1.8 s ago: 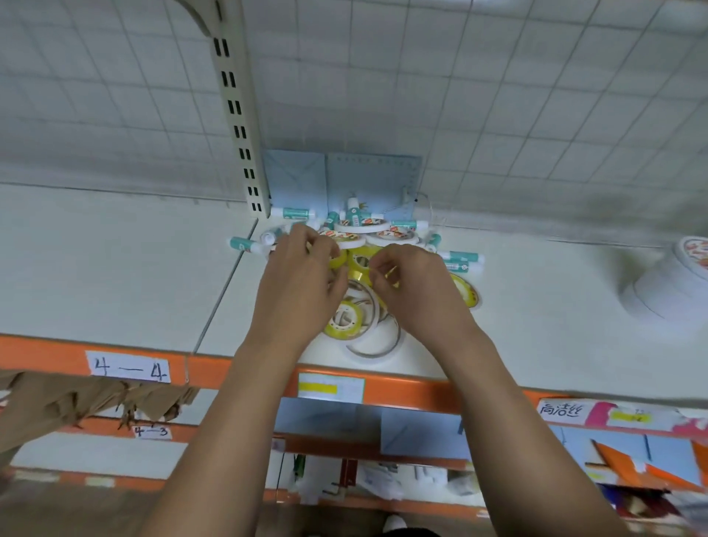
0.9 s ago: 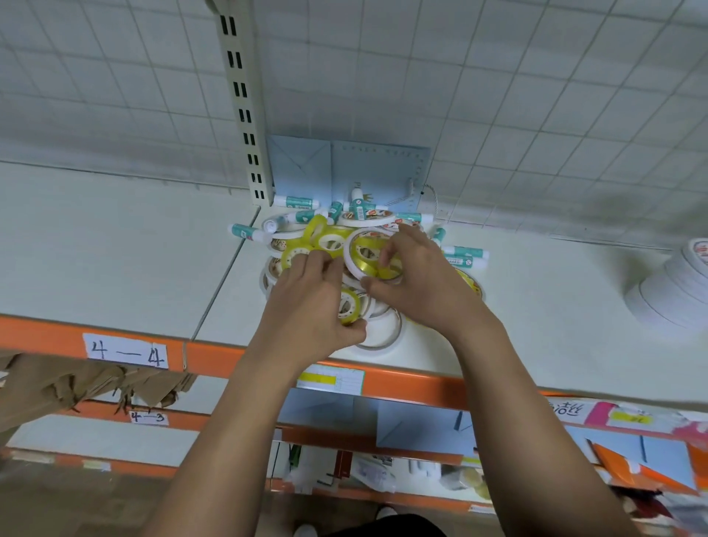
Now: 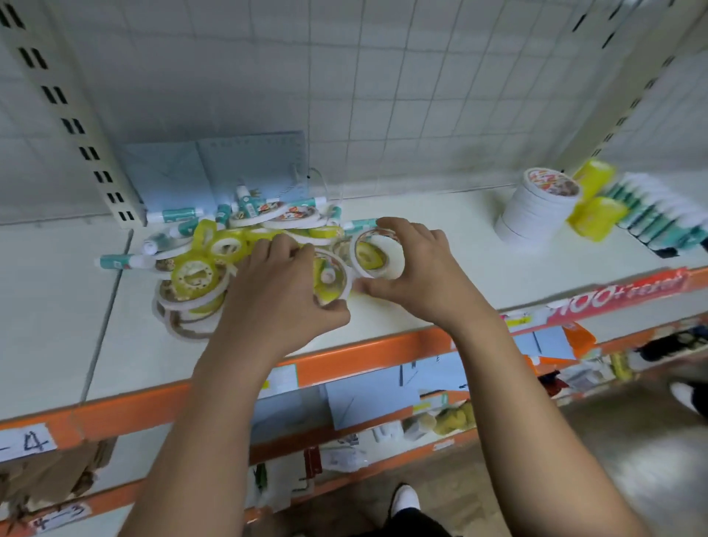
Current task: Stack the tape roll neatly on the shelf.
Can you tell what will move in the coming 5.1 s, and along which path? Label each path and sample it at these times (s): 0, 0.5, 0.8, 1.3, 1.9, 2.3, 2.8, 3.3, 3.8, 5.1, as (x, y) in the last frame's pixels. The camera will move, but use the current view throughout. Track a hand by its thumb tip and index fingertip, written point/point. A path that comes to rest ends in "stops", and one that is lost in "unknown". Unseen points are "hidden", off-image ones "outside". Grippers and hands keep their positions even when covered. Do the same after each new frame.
white tape roll: (376, 254) (522, 257) (547, 262) (553, 259) (546, 262) stops
white tape roll: (325, 277) (480, 256) (520, 257) (544, 249) (546, 259) (551, 254) (548, 253) stops
small yellow tape roll: hidden (298, 259) (298, 259) (298, 259) (298, 259) (298, 259) (298, 259) (298, 259) hidden (324, 258)
left hand: (344, 305)/(311, 255) (502, 274)/(470, 231) (541, 271)/(507, 233) (567, 264)/(537, 232) (553, 287)/(521, 261) (558, 281)/(525, 253) (521, 269)/(496, 250) (406, 295)/(385, 282) (345, 281)/(335, 270) (340, 267)/(322, 236)
right hand: (355, 285)/(377, 224) (499, 274)/(517, 239) (534, 282)/(539, 244) (563, 286)/(548, 239) (567, 284)/(557, 249) (566, 281)/(553, 252) (544, 258)/(531, 235) (422, 279)/(411, 269) (364, 261)/(356, 242) (363, 274)/(360, 252)

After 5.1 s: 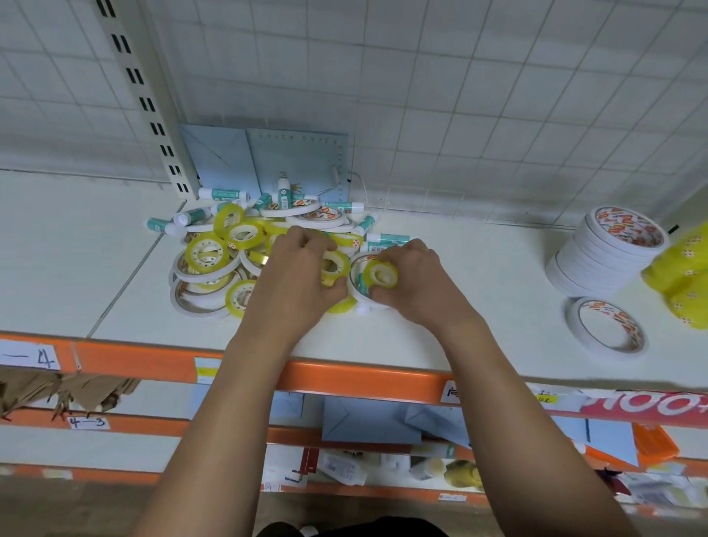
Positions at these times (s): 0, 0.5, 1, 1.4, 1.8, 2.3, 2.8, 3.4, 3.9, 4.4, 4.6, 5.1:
small yellow tape roll: (332, 266) (372, 273) (346, 286) (339, 288) (336, 284) (476, 287) (638, 312) outside outside outside outside outside
small yellow tape roll: (381, 273) (391, 289) (382, 287) (380, 290) (377, 282) (530, 299) (689, 326) outside outside outside outside outside
left hand: (342, 279)/(333, 242) (387, 288)/(374, 255) (362, 299)/(344, 265) (357, 302)/(338, 269) (351, 298)/(334, 264) (490, 306)/(479, 273) (660, 332)/(644, 301) outside outside outside outside outside
right hand: (368, 292)/(375, 268) (402, 290)/(413, 254) (366, 304)/(373, 277) (366, 311)/(372, 275) (363, 305)/(381, 290) (512, 316)/(521, 278) (668, 339)/(672, 303) outside outside outside outside outside

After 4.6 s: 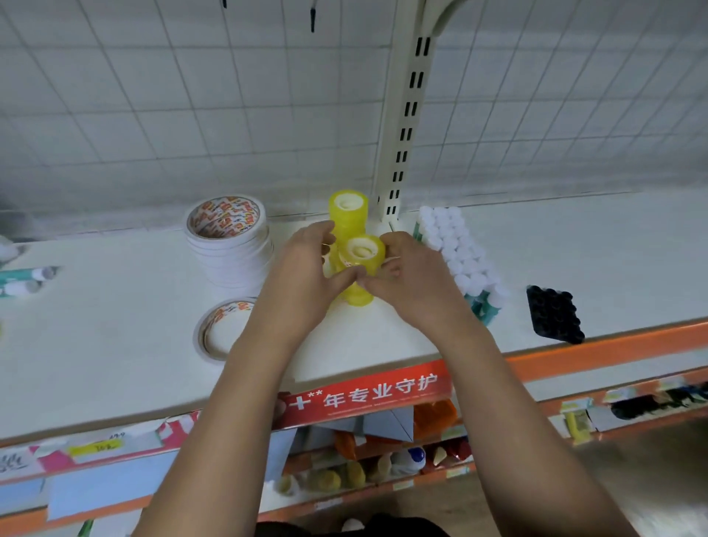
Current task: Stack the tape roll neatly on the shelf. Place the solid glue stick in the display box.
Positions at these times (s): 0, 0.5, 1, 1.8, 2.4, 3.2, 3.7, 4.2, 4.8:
green and white glue stick: (25, 275) (25, 275) (25, 275) (25, 275) (25, 275) (10, 276) (48, 301) (91, 310) (215, 323)
green and white glue stick: (17, 289) (17, 289) (17, 289) (17, 289) (17, 289) (17, 289) (36, 318) (62, 304) (152, 311)
left hand: (362, 271)/(340, 227) (349, 270)/(347, 272) (353, 257)/(339, 268) (199, 320)/(195, 322) outside outside outside/(8, 282) (23, 301)/(29, 299) (134, 314)/(147, 297)
right hand: (355, 275)/(374, 242) (350, 275)/(368, 269) (353, 277)/(363, 264) (226, 322)/(222, 307) outside outside (27, 306)/(39, 305) (65, 319)/(82, 309) (194, 336)/(203, 317)

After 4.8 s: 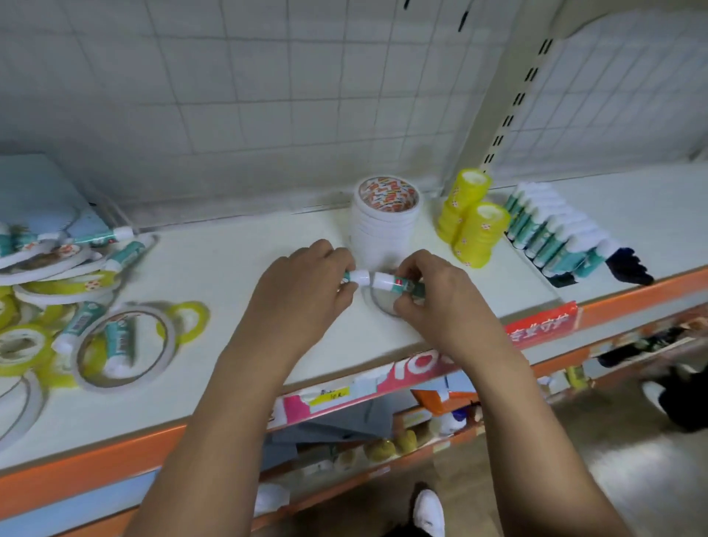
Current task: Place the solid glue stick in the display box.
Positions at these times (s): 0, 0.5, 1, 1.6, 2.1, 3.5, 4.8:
green and white glue stick: (398, 285) (550, 271) (582, 283) (589, 276) (591, 261) (567, 251) (567, 251)
green and white glue stick: (352, 277) (512, 281) (561, 290) (572, 292) hidden (574, 295) (588, 270)
left hand: (355, 277)/(352, 264) (522, 279)/(513, 269) (570, 291)/(559, 279) (586, 267)/(576, 265) (601, 253)/(602, 244) (548, 291)/(548, 283) (562, 283)/(565, 271)
right hand: (400, 293)/(401, 277) (563, 279)/(557, 264) (590, 290)/(589, 277) (595, 281)/(584, 268) (589, 272)/(593, 272) (582, 285)/(572, 285) (585, 280)/(584, 280)

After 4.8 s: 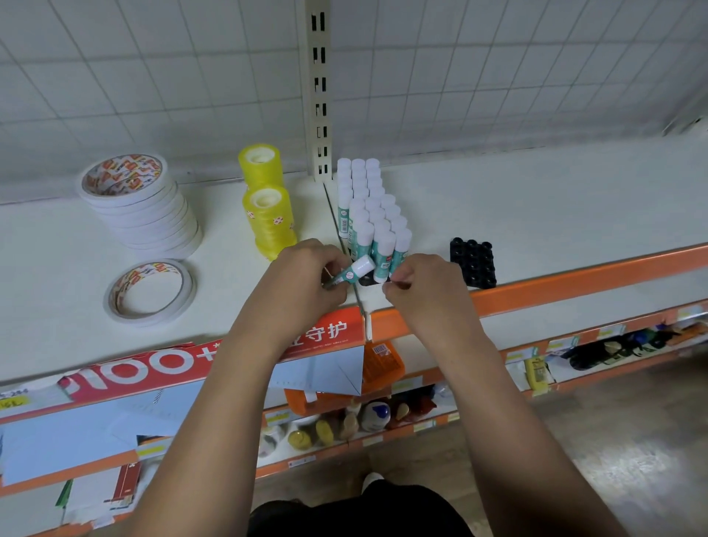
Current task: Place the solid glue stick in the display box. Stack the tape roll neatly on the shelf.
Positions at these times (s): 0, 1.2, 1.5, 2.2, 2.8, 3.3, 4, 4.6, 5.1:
green and white glue stick: (353, 271) (368, 254) (368, 254) (365, 238) hidden hidden hidden hidden hidden
black tray of upright glue sticks: (379, 236) (379, 236) (380, 236) (377, 221) stops
left hand: (343, 285)/(350, 271) (371, 269)/(355, 265) (376, 276)/(354, 241) (376, 257)/(351, 232) (316, 274)/(315, 277) outside outside outside outside
right hand: (388, 282)/(395, 282) (391, 262)/(397, 266) (387, 265)/(396, 227) (383, 250)/(379, 216) (345, 264)/(338, 263) outside outside outside outside

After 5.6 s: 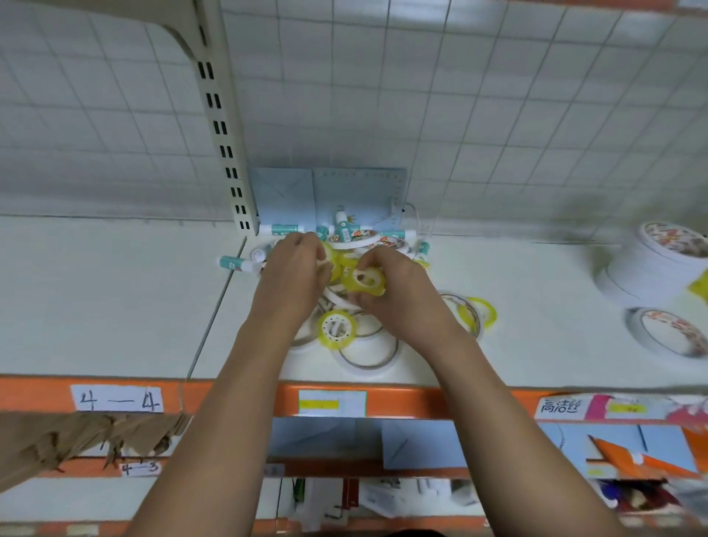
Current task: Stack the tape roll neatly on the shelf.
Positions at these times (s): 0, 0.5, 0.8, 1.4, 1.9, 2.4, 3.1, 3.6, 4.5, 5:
small yellow tape roll: (326, 264) (452, 287) (579, 320) outside outside outside outside outside outside outside
small yellow tape roll: (365, 279) (506, 299) (631, 332) outside outside outside outside outside outside outside
left hand: (329, 262)/(321, 255) (469, 288)/(455, 274) (599, 333)/(597, 305) outside outside outside outside outside outside outside
right hand: (354, 297)/(360, 271) (491, 317)/(489, 280) (612, 346)/(611, 308) outside outside outside outside outside outside outside

